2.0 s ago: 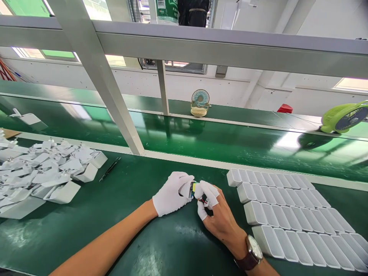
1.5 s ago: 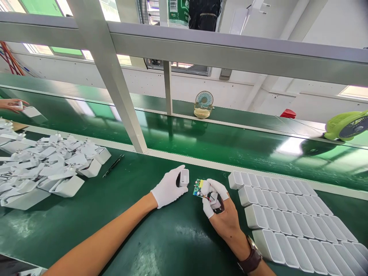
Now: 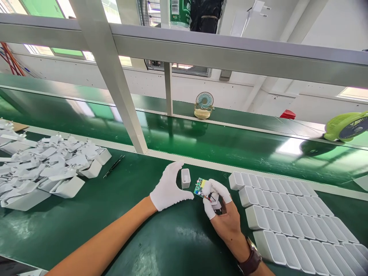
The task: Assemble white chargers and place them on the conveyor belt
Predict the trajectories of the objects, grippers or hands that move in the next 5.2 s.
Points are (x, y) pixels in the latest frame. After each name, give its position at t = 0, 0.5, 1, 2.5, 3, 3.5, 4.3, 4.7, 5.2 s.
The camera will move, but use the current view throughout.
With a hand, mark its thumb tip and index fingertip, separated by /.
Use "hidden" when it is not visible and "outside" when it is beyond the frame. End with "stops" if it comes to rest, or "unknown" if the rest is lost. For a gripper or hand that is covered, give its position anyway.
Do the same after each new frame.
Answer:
white charger housing: (186, 179) (188, 188) (189, 191) (185, 199) (185, 200) (186, 197) stops
circuit board with plug cap: (201, 188) (197, 191) (197, 192) hidden hidden hidden (197, 194) stops
left hand: (190, 194)/(183, 162) (186, 194)/(194, 175) (185, 194)/(197, 178) (191, 203)/(199, 187) (194, 207)/(200, 185) (195, 209)/(197, 191) (196, 207)/(195, 182) (197, 207)/(197, 185) (196, 206)/(197, 187)
right hand: (208, 200)/(212, 183) (207, 203)/(206, 187) (206, 204)/(203, 187) unknown

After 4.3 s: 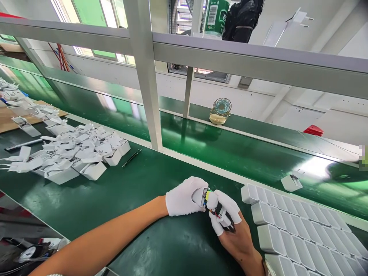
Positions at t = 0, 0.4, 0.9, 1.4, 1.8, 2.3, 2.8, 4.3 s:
left hand: (205, 213)/(207, 187) (207, 213)/(209, 190) (207, 212)/(209, 192) (204, 213)/(209, 189) (204, 211)/(209, 188) (205, 208)/(209, 188) (205, 213)/(208, 187) (198, 204)/(204, 186)

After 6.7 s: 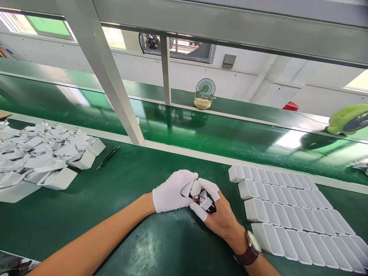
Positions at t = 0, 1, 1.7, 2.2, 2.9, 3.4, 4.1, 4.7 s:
circuit board with plug cap: (197, 193) (189, 174) (190, 174) (192, 167) (191, 181) (191, 177) (190, 172) (186, 179)
right hand: (198, 203)/(200, 182) (200, 196)/(191, 185) (193, 197)/(188, 185) (198, 191)/(190, 179) (193, 195)/(189, 181) unknown

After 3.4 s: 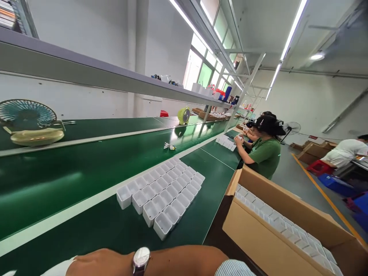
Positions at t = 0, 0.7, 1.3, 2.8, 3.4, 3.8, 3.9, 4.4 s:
left hand: (109, 223)/(117, 205) outside outside outside outside outside outside (44, 219)/(34, 213)

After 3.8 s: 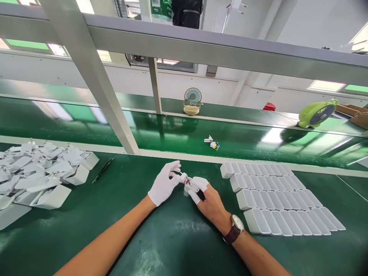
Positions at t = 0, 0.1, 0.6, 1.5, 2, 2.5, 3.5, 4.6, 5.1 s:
white charger housing: (190, 188) (188, 188) (182, 185) (179, 180) (191, 179) (195, 190) (191, 188) hidden (140, 135)
circuit board with plug cap: (185, 179) (189, 180) (209, 183) (230, 191) (251, 182) (239, 182) (215, 184) hidden (80, 129)
circuit board with plug cap: (214, 145) (214, 145) (214, 145) (203, 157) (199, 164) (196, 171) stops
left hand: (181, 174)/(179, 163) (177, 172)/(178, 163) (193, 153)/(189, 147) (194, 159)/(191, 156) (199, 193)/(196, 171) (202, 201)/(198, 179) (196, 192)/(197, 183) unknown
right hand: (193, 192)/(189, 181) (193, 192)/(188, 180) (193, 193)/(189, 182) (202, 193)/(198, 185) (214, 183)/(205, 176) (206, 184)/(194, 188) (200, 192)/(198, 181) (193, 203)/(189, 191) (189, 204)/(188, 195)

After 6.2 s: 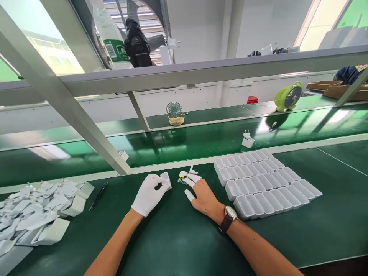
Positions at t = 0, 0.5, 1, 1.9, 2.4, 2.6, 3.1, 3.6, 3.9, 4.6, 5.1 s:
circuit board with plug cap: (183, 177) (182, 183) (184, 185) (187, 184) (181, 190) (180, 191) (180, 191) (180, 191) (180, 191) (177, 189) (174, 188)
white charger housing: (166, 182) (167, 180) (169, 186) (174, 189) (174, 191) (174, 192) (175, 193) (175, 193) (175, 193) (179, 191) (179, 193)
left hand: (166, 183)/(166, 182) (170, 188)/(163, 170) (173, 193)/(164, 172) (174, 196)/(171, 174) (172, 195)/(174, 176) (171, 195)/(175, 176) (170, 195)/(176, 178) (170, 195)/(177, 178) (171, 196)/(177, 178) (177, 198)/(179, 186) (177, 189)/(177, 180)
right hand: (188, 191)/(184, 181) (185, 192)/(181, 180) (189, 191)/(188, 188) (191, 192)/(187, 178) (188, 198)/(181, 183) (188, 199)/(180, 184) (187, 198)/(179, 183) (187, 199)/(178, 184) (187, 199)/(178, 184) (190, 191)/(182, 184) (186, 198)/(174, 192)

